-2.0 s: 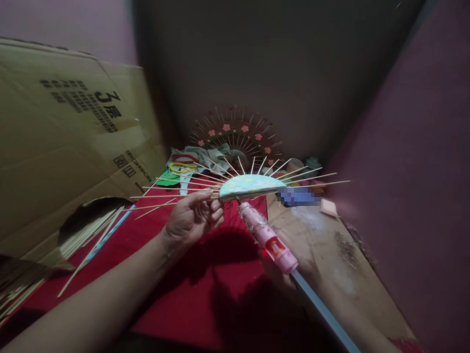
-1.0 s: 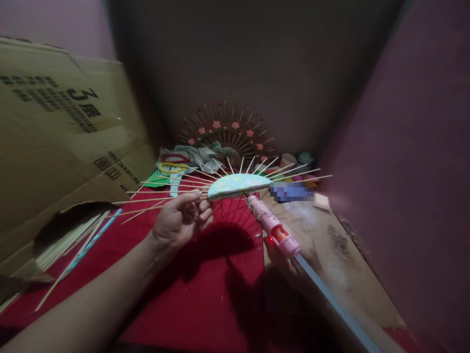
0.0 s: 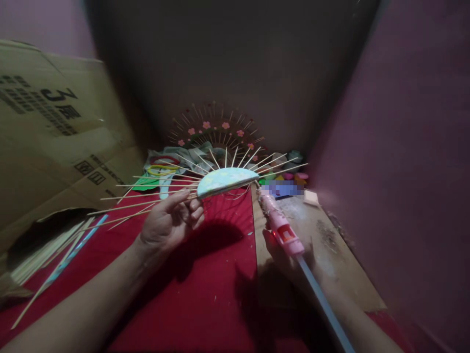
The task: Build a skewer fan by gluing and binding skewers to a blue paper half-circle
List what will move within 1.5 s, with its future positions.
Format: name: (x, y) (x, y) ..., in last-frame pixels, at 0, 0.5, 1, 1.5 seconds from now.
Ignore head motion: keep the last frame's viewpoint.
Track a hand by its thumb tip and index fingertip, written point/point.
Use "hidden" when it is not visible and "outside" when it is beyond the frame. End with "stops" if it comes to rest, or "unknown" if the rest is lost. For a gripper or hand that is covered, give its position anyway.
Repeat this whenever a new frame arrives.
skewer fan with blue paper half-circle: (226, 179) (236, 197) stops
left hand: (193, 197)/(191, 197) (206, 206)/(207, 204) (205, 206)/(202, 206) (206, 207)/(200, 205)

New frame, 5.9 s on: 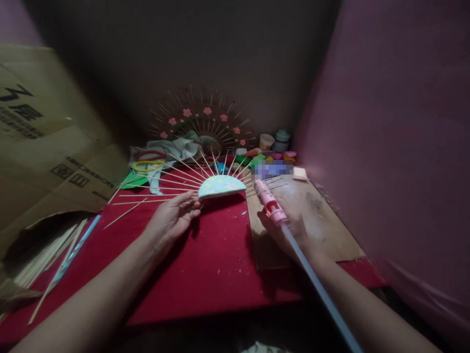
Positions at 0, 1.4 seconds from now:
skewer fan with blue paper half-circle: (221, 184) (220, 198)
pink hot glue gun: (270, 204) (258, 197)
left hand: (194, 195)/(194, 193) (258, 232)/(267, 251)
right hand: (263, 214)/(263, 211) (257, 218)/(258, 201)

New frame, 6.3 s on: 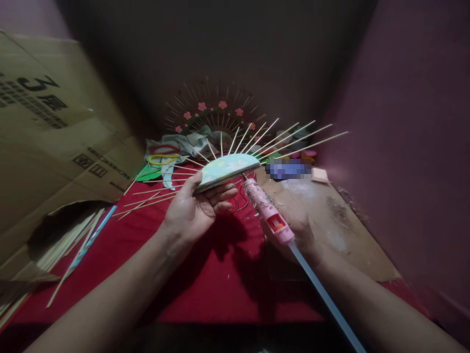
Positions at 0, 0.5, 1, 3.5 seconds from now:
skewer fan with blue paper half-circle: (228, 167) (226, 168) (225, 170) (232, 175)

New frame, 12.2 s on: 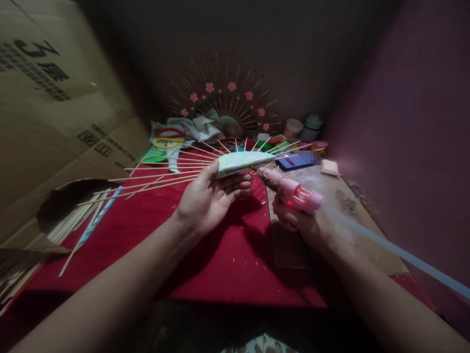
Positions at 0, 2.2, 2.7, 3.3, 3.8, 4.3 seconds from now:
skewer fan with blue paper half-circle: (243, 161) (243, 147) (252, 149) (233, 142) (226, 123) (217, 120)
pink hot glue gun: (291, 191) (343, 206) (334, 213) stops
left hand: (219, 163)/(242, 162) (210, 157)/(234, 156) (213, 158)/(242, 158) (199, 150)/(229, 152) (221, 168)/(225, 166) (163, 135)/(164, 130)
right hand: (274, 202)/(265, 171) (339, 205)/(340, 196) (309, 155)/(308, 150) (289, 161)/(277, 136) (266, 117)/(267, 122) (262, 117)/(267, 124)

